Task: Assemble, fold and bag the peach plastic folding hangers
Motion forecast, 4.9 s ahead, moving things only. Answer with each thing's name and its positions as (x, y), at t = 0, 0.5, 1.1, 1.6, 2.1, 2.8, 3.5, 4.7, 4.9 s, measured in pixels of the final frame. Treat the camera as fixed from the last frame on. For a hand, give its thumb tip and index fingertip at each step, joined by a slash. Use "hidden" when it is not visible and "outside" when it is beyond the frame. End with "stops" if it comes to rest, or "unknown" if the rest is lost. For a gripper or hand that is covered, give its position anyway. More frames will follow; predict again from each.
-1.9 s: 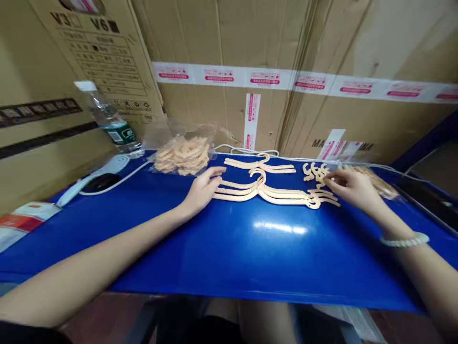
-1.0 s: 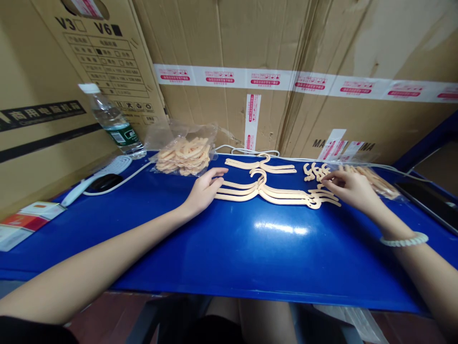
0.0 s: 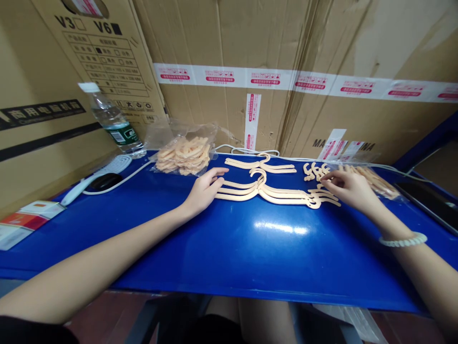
peach plastic hanger: (259, 168) (259, 168) (259, 168) (261, 167) (262, 167) (264, 170) (255, 170) (259, 193) (259, 189)
small peach hanger end clip: hidden hidden hidden hidden hidden (333, 171) (321, 164) (319, 177) (322, 177)
left hand: (223, 177)/(229, 172) (224, 177)/(229, 171) (230, 176)/(234, 164) (241, 169)/(245, 167) (244, 167)/(246, 167) (243, 188)/(242, 186) (237, 188)/(239, 184) (240, 192)/(247, 191) (240, 192)/(247, 191)
right hand: (324, 182)/(322, 183) (325, 179)/(324, 181) (314, 182)/(303, 177) (315, 180)/(306, 181) (314, 180)/(308, 178) (327, 167)/(328, 165) (315, 180)/(319, 177) (306, 188)/(309, 191) (307, 186)/(310, 188)

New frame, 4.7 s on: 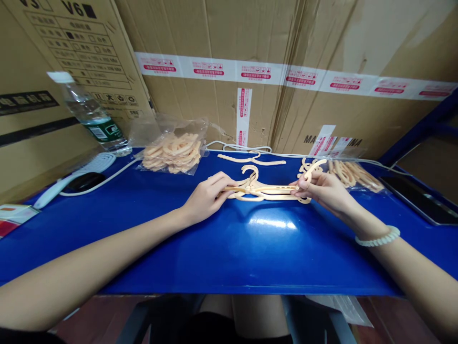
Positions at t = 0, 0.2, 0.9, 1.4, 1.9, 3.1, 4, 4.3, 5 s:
peach plastic hanger: (250, 189) (251, 185) (252, 181) stops
small peach hanger end clip: (310, 172) (312, 171) (320, 169) (320, 169) (326, 168) (312, 189) stops
left hand: (232, 188)/(239, 188) (232, 189)/(239, 187) (235, 192)/(243, 189) (236, 191)/(245, 187) (232, 194)/(232, 190) (229, 194)/(230, 191) (231, 196)/(234, 180) stops
right hand: (297, 183)/(300, 186) (298, 181)/(302, 183) (301, 178)/(307, 181) (299, 177)/(305, 180) (328, 165)/(326, 166) (308, 195)/(314, 194) (306, 195)/(302, 183) (293, 207)/(286, 185) (294, 200)/(286, 186)

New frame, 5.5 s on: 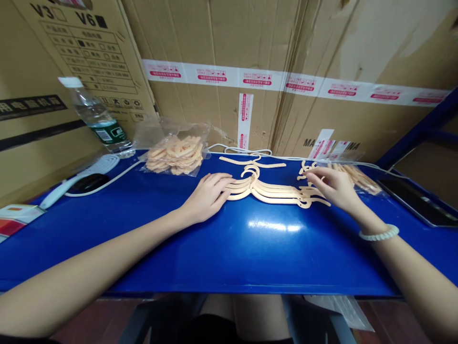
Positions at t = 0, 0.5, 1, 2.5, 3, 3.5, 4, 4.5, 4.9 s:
small peach hanger end clip: hidden hidden hidden hidden hidden (306, 167) (312, 168) (308, 169) (314, 163)
left hand: (228, 190)/(236, 183) (223, 179)/(215, 182) (220, 174)/(214, 184) (211, 177)/(208, 180) (224, 171)/(229, 167) (239, 166)/(241, 165) (237, 159)/(239, 158) (233, 183)/(238, 181) (232, 184)/(241, 180)
right hand: (307, 175)/(303, 178) (309, 173)/(312, 178) (313, 170)/(321, 180) (308, 173)/(312, 177) (307, 175)/(302, 175) (301, 178)/(297, 179) (319, 166)/(315, 167) (315, 167)/(310, 169) (304, 180)/(305, 178)

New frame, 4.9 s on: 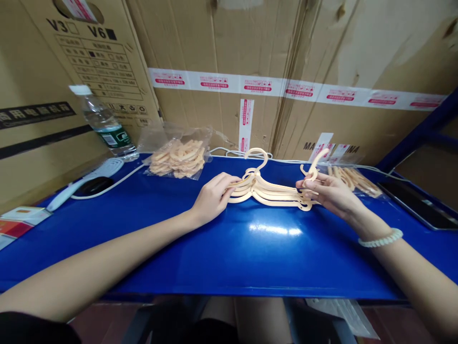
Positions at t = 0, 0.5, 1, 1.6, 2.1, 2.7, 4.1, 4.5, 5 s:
small peach hanger end clip: (313, 166) (310, 176) (309, 176) (314, 174) (316, 174) (320, 176) (311, 190) stops
pile of small peach clips: (310, 177) (310, 177) (310, 177) (310, 177) (310, 177) (310, 177) (310, 177) (314, 177) (296, 171)
left hand: (233, 187)/(241, 183) (233, 187)/(241, 186) (233, 187)/(242, 186) (232, 189)/(242, 186) (234, 189)/(244, 185) (230, 186)/(233, 186) (236, 201)/(239, 198) (242, 210)/(250, 201) (241, 206)/(249, 191)
right hand: (304, 183)/(305, 181) (301, 185)/(301, 188) (299, 189)/(300, 188) (294, 188)/(301, 188) (296, 185)/(303, 187) (325, 172)/(324, 170) (328, 177)/(324, 174) (324, 182)/(303, 173) (302, 172)/(292, 166)

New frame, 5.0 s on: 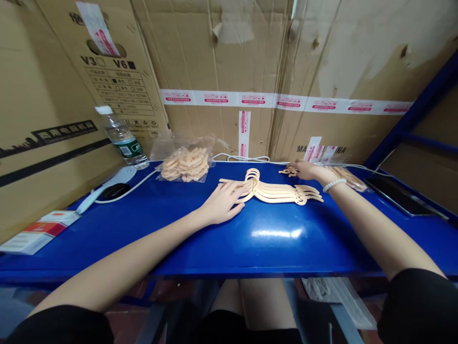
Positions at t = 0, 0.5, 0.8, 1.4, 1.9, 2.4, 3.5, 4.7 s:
peach plastic hanger: (254, 184) (257, 183) (261, 178) (257, 171) stops
peach plastic hanger: (254, 181) (257, 180) (261, 174) (257, 169) stops
peach plastic hanger: (254, 195) (256, 193) (260, 186) stops
peach plastic hanger: (254, 191) (257, 189) (261, 183) (257, 177) stops
peach plastic hanger: (254, 187) (257, 186) (261, 181) (257, 174) stops
small peach hanger end clip: (306, 190) (308, 189) (306, 181) (304, 180) stops
small peach hanger end clip: (304, 187) (306, 185) (304, 178) (302, 177) stops
small peach hanger end clip: hidden hidden hidden hidden hidden hidden (300, 171) (230, 181)
left hand: (244, 203)/(250, 190) (245, 198)/(243, 183) (250, 189)/(248, 176) (248, 209)/(253, 208) (246, 209)/(251, 209) (246, 210)/(252, 210) (247, 214)/(254, 214) (243, 189)/(236, 186)
right hand: (296, 172)/(287, 167) (269, 196)/(269, 181) (272, 186)/(271, 174) (287, 171)/(283, 167) (304, 170)/(298, 171) (308, 170)/(302, 166) (306, 175)/(296, 170) (267, 205)/(255, 189)

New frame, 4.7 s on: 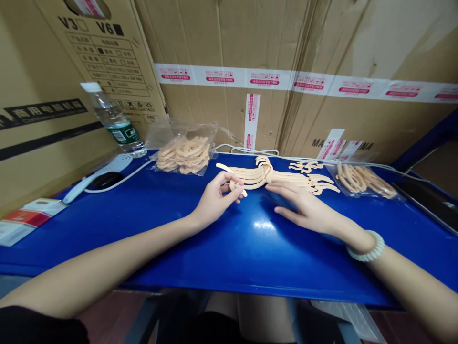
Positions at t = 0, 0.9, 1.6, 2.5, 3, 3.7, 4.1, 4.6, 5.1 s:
peach plastic hanger: (266, 183) (265, 175) (281, 171) (281, 177) (279, 178) (276, 179) (276, 170) (270, 177) (265, 192)
small peach hanger end clip: (232, 179) (212, 174) (211, 172) (219, 175) (215, 176) (210, 175) (213, 175) (211, 190) (207, 193)
left hand: (246, 189)/(239, 184) (234, 180)/(228, 174) (231, 175)/(224, 177) (233, 182)/(226, 181) (232, 180)/(225, 181) (229, 180)/(220, 181) (232, 174)/(221, 179) (255, 228)/(269, 220) (255, 230)/(266, 221)
right hand: (274, 210)/(261, 189) (280, 192)/(274, 179) (291, 181)/(291, 177) (292, 181)/(288, 178) (289, 184)/(287, 182) (285, 188)/(283, 187) (287, 185)/(286, 180) (284, 192)/(281, 190) (282, 202)/(282, 204)

